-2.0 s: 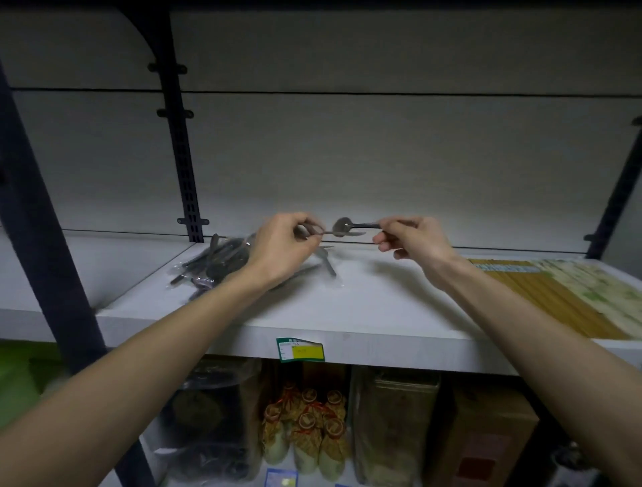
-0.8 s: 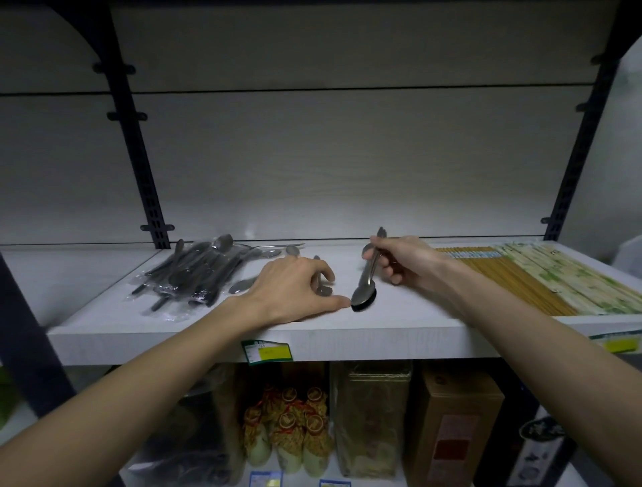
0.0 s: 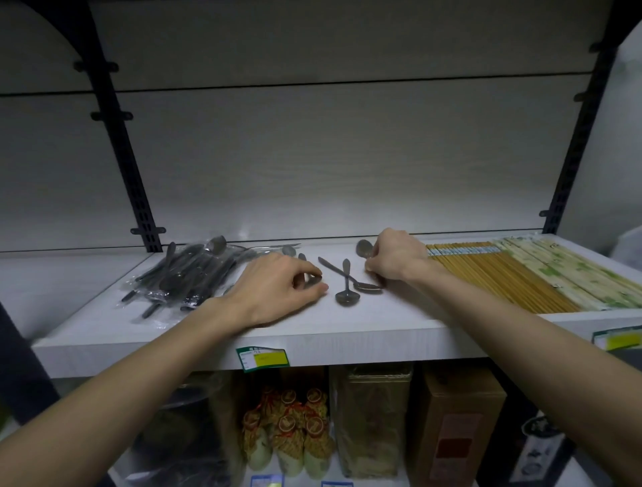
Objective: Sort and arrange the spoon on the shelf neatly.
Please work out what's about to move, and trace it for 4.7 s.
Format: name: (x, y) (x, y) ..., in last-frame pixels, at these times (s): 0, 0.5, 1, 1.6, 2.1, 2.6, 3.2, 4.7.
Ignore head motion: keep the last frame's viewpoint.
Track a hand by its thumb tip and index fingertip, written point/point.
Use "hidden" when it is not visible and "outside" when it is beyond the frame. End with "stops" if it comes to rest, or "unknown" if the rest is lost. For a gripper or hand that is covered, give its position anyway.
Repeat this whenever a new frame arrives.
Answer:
stack of metal spoons: (309, 275) (356, 284) (356, 289) (352, 287) (350, 286) (346, 278) (335, 282) (338, 285)
metal spoon: (347, 284) (366, 272) (355, 277) (352, 279) (352, 279) (383, 272) (341, 266) hidden
metal spoon: (370, 250) (376, 236) (388, 220) (360, 268) (360, 272) hidden hidden hidden
left hand: (330, 280)/(324, 271) (375, 288)/(356, 286) (374, 303)/(345, 294) (356, 304)/(336, 297) (356, 300)/(340, 287) (345, 288)/(325, 290) (355, 291)/(315, 299) (252, 284)/(246, 284)
right hand: (371, 261)/(376, 262) (393, 236)/(385, 238) (395, 207)/(394, 211) (356, 249)/(356, 259) (361, 262)/(384, 272) (396, 280)/(400, 277) (352, 272)/(351, 280) (299, 266)/(294, 267)

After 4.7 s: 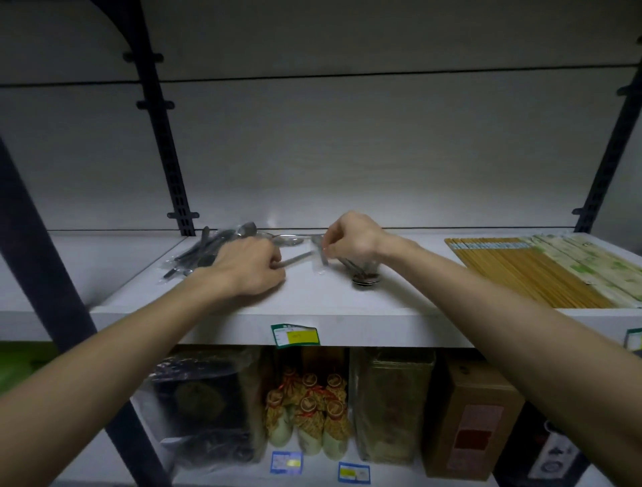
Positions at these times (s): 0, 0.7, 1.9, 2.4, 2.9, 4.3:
metal spoon: (299, 239) (299, 238) (288, 209) (329, 208) (380, 205) (372, 243)
metal spoon: hidden hidden (259, 234) (249, 205) (314, 173) (354, 263)
left hand: (283, 268)/(277, 269) (269, 261)/(256, 267) (265, 225)/(256, 242) (261, 179)/(259, 179) (285, 171)/(271, 164) (352, 255)/(349, 262)
right hand: (328, 253)/(323, 254) (315, 243)/(308, 238) (304, 216)/(299, 218) (344, 205)/(345, 201) (391, 192)/(396, 189) (372, 234)/(376, 240)

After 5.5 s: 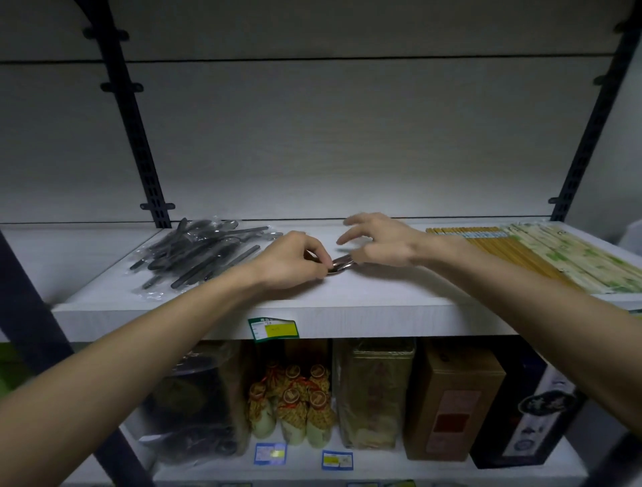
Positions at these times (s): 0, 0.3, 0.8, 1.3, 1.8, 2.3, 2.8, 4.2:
stack of metal spoons: (339, 264) (342, 263) (350, 264) (348, 262) (356, 263) (359, 266) (359, 268) (356, 276)
left hand: (324, 272)/(333, 270) (319, 271)/(332, 266) (329, 271)/(336, 250) (334, 274)/(342, 261) (339, 270)/(339, 264) (335, 274)/(336, 265) (329, 271)/(334, 257) (325, 280)/(330, 265)
right hand: (349, 257)/(337, 247) (351, 265)/(352, 262) (352, 272)/(360, 264) (355, 267)/(360, 263) (374, 267)/(370, 263) (373, 271)/(375, 265) (373, 274)/(372, 267) (369, 284)/(365, 273)

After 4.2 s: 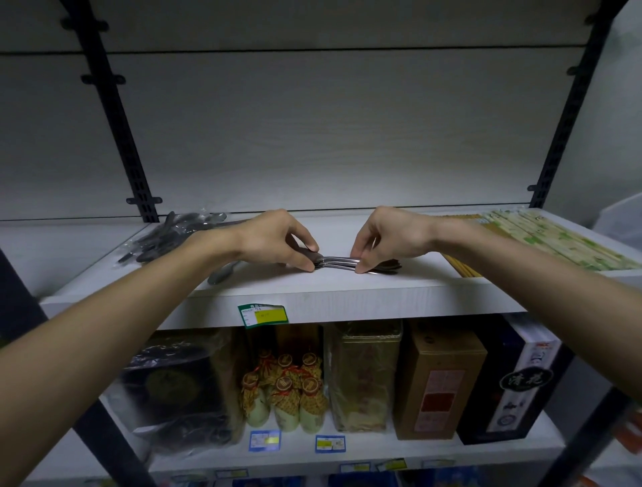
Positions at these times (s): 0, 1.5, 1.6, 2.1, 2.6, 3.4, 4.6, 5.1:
left hand: (313, 267)/(317, 253) (329, 254)/(313, 275) (325, 257)/(313, 276) (344, 263)/(331, 275) (349, 250)/(329, 266) (343, 244)/(344, 247) (308, 223)/(314, 225) (183, 218)/(172, 223)
right hand: (356, 270)/(352, 259) (349, 268)/(353, 276) (352, 270)/(356, 278) (347, 265)/(360, 271) (355, 253)/(367, 263) (353, 243)/(363, 252) (351, 223)/(349, 230) (250, 224)/(249, 208)

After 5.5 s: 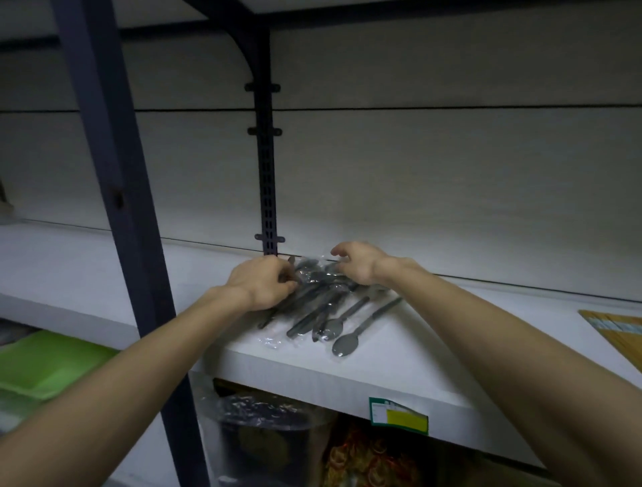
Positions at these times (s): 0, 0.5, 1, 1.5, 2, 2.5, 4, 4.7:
stack of metal spoons: (504, 360) (504, 360) (504, 360) (504, 360) (504, 360) (504, 360) (523, 366) (529, 363)
pile of plastic-wrapped spoons: (313, 298) (312, 297) (308, 295) (308, 293) (315, 296) (343, 307) stops
metal spoon: hidden (281, 266) (268, 265) (264, 263) (269, 250) (328, 231) (495, 341) hidden
left hand: (296, 279)/(292, 279) (288, 280)/(282, 260) (276, 266)/(266, 268) (270, 265)/(272, 264) (268, 254)/(269, 273) (331, 236)/(319, 250) (487, 295)/(483, 308) (452, 286)/(447, 290)
right hand: (334, 264)/(334, 251) (356, 270)/(353, 271) (376, 260)/(371, 266) (355, 271)/(361, 267) (347, 268)/(349, 259) (417, 262)/(415, 261) (514, 359)/(517, 362) (504, 317)/(508, 327)

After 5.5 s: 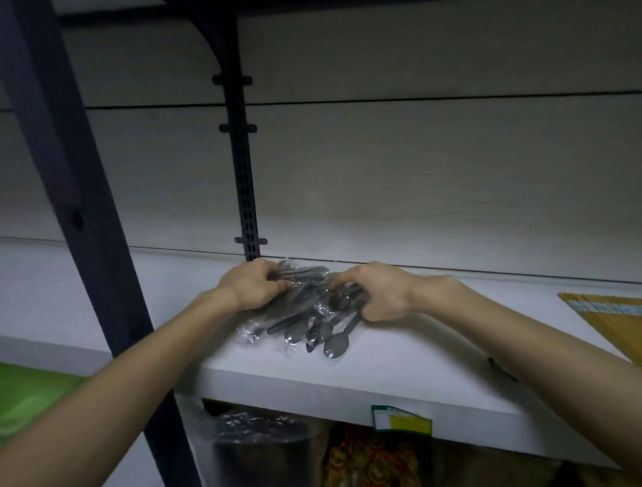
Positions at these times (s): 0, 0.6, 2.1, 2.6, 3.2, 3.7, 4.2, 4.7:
pile of plastic-wrapped spoons: (306, 306) (291, 302) (303, 302) (307, 302) (303, 305) (303, 311) (304, 310) (327, 316)
metal spoon: hidden (370, 290) (359, 244) (399, 247) (380, 298) (364, 322) (353, 294) (434, 269)
left hand: (291, 281)/(284, 284) (268, 256)/(264, 275) (334, 310)/(323, 278) (309, 284)/(306, 272) (311, 269)/(294, 259) (295, 292)/(292, 286) (255, 290)/(266, 273) (353, 265)/(355, 258)
right hand: (369, 306)/(332, 290) (368, 296)/(363, 287) (365, 238)/(364, 239) (403, 231)/(399, 230) (371, 284)/(370, 291) (307, 290)/(316, 299) (332, 271)/(337, 283) (422, 248)/(419, 250)

